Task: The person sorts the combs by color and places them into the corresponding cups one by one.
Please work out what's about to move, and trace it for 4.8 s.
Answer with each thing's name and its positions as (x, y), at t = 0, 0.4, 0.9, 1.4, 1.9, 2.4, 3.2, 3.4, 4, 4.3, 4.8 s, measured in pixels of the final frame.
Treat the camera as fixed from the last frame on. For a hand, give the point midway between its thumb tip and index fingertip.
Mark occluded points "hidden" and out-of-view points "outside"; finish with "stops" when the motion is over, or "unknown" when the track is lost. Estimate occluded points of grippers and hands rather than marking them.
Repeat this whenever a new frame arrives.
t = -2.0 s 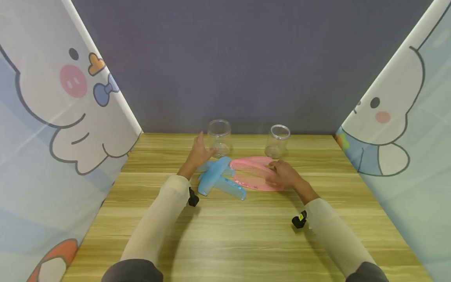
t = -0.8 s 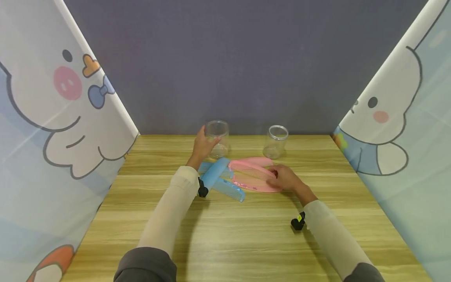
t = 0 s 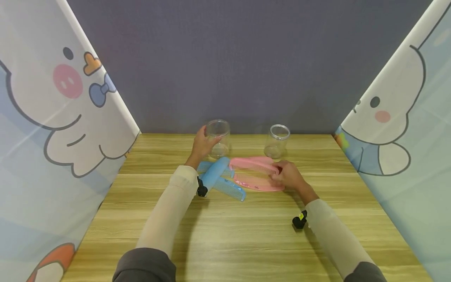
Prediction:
pink plastic comb: (254, 164) (256, 160) (256, 145) (249, 132) (241, 129) (234, 126) (220, 137) stops
right hand: (273, 173) (276, 168) (276, 154) (269, 139) (257, 132) (253, 121) (256, 143) (259, 150) (266, 162) (268, 162) (271, 168)

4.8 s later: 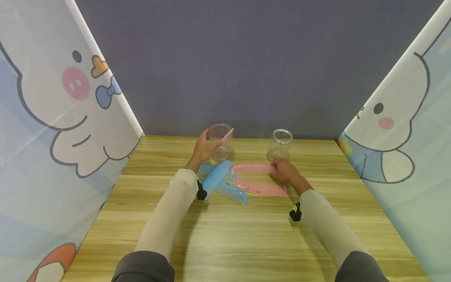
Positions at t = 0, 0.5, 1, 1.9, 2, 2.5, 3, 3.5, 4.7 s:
pink plastic comb: (254, 168) (254, 168) (255, 169) (257, 165) (258, 164) (258, 156) (260, 142) (257, 131) (234, 124)
right hand: (273, 172) (270, 173) (272, 175) (275, 169) (276, 168) (278, 160) (280, 147) (277, 137) (263, 120)

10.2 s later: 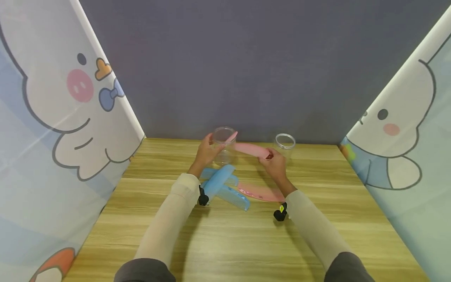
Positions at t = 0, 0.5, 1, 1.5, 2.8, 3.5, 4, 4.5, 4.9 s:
pink plastic comb: (252, 150) (258, 148) (266, 133) (256, 126) (229, 137) stops
right hand: (263, 155) (272, 152) (284, 137) (275, 127) (259, 122) (259, 149) (262, 174) (271, 188) (278, 198)

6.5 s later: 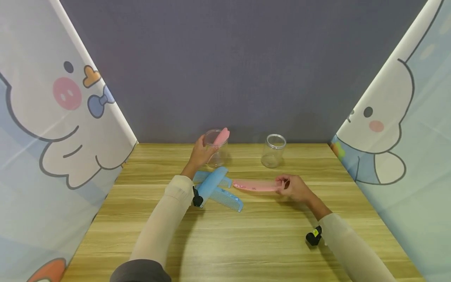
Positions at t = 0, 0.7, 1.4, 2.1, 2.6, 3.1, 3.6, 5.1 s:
pink comb with printed pattern: (259, 186) (260, 173) (256, 155) (247, 143) (238, 138) (228, 136) (218, 143) (218, 143)
left hand: (209, 141) (209, 141) (209, 141) (209, 141) (209, 141) (209, 141) (209, 141) (202, 188)
right hand: (277, 189) (280, 177) (277, 158) (266, 146) (253, 137) (248, 126) (250, 127) (283, 139)

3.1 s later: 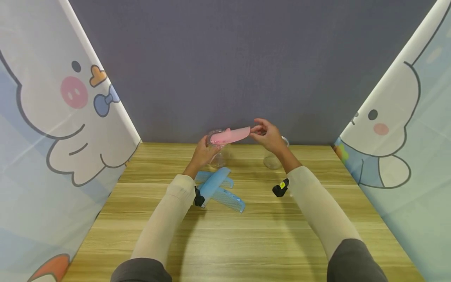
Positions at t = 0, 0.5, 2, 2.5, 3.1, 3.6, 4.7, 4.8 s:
pink comb with printed pattern: (231, 136) (221, 144) stops
blue plastic comb: (214, 185) (214, 185) (212, 185) (213, 184) (215, 183) (215, 182) (219, 172) (220, 171)
left hand: (212, 141) (213, 141) (205, 188) (204, 198) (200, 201) (199, 195) (205, 177) (207, 175)
right hand: (252, 127) (253, 128) (286, 140) (285, 143) stops

